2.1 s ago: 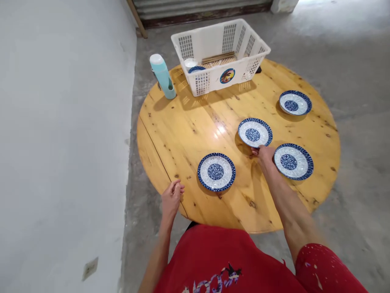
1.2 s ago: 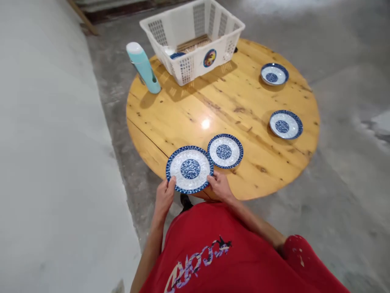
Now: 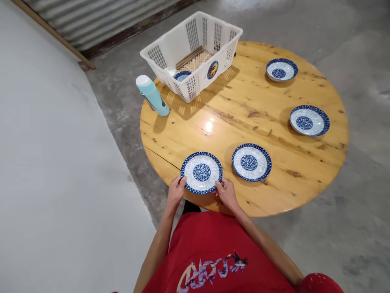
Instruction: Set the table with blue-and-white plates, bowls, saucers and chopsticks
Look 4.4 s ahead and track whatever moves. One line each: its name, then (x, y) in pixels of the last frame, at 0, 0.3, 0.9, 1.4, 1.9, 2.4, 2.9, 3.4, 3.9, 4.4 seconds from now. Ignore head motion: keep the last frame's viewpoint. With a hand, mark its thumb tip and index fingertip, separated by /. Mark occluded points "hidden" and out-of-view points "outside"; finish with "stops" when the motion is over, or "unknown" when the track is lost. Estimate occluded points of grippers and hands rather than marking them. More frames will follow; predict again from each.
blue-and-white plate: (202, 173) (193, 155) (181, 142) stops
left hand: (187, 177)/(185, 184) (179, 156)/(174, 162) (168, 138)/(161, 142) (165, 139)/(160, 143) (167, 137)/(162, 140) (167, 137)/(162, 140) (168, 138)/(163, 141) stops
right hand: (215, 181)/(215, 185) (203, 166)/(203, 169) (186, 153)/(185, 156) (184, 152)/(184, 157) (186, 152)/(184, 155) (185, 151)/(184, 156) (186, 151)/(183, 155) (194, 165)/(190, 166) (202, 169)/(199, 173) (213, 190)/(213, 192)

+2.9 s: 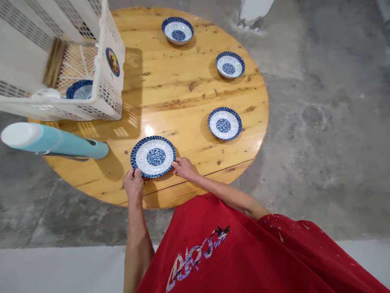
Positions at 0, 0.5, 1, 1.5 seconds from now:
right hand: (172, 164)/(174, 169) (191, 167)/(189, 171) (201, 163)/(201, 168) (225, 168)/(223, 170)

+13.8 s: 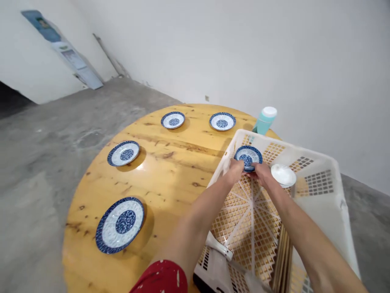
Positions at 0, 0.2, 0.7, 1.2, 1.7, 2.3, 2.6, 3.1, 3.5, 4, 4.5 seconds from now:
stack of blue-and-white bowls: (248, 159) (252, 161) (210, 221) outside outside outside (6, 242) (70, 208) (100, 172) (144, 158) (166, 154)

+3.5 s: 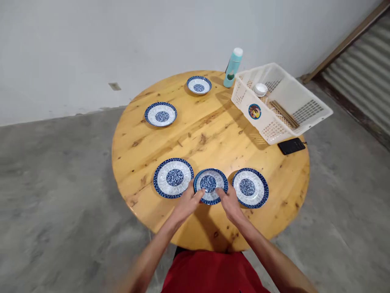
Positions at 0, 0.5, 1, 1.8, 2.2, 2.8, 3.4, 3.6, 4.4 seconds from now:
stack of blue-and-white bowls: (210, 186) (211, 146) (210, 133) (210, 130) stops
blue-and-white bowl: hidden hidden hidden (210, 127) (219, 119) (252, 184) stops
left hand: (206, 189)/(203, 181) (207, 148)/(208, 149) (206, 135)/(208, 138) (201, 127)/(197, 125) unknown
right hand: (218, 189)/(215, 183) (215, 152)/(214, 148) (214, 139)/(214, 136) (220, 128)/(221, 128) (232, 126)/(232, 125) (265, 192)/(261, 189) (262, 193)/(262, 188) (263, 191)/(263, 189) (248, 245)/(242, 242)

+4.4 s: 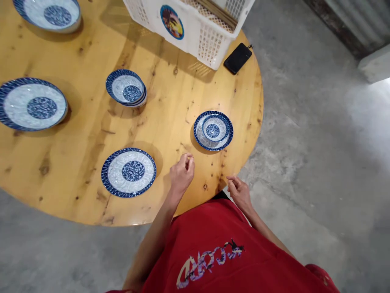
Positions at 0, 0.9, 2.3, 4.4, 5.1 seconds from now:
blue-and-white bowl: hidden hidden hidden (127, 90) (105, 86)
left hand: (191, 160)/(192, 158) (196, 213)/(197, 208) (114, 285)/(120, 271) (97, 83)/(101, 95) (81, 86)/(91, 92)
right hand: (229, 181)/(225, 180) (240, 212)/(234, 206) (182, 258)/(177, 251) (142, 94)/(146, 104) (132, 102)/(129, 112)

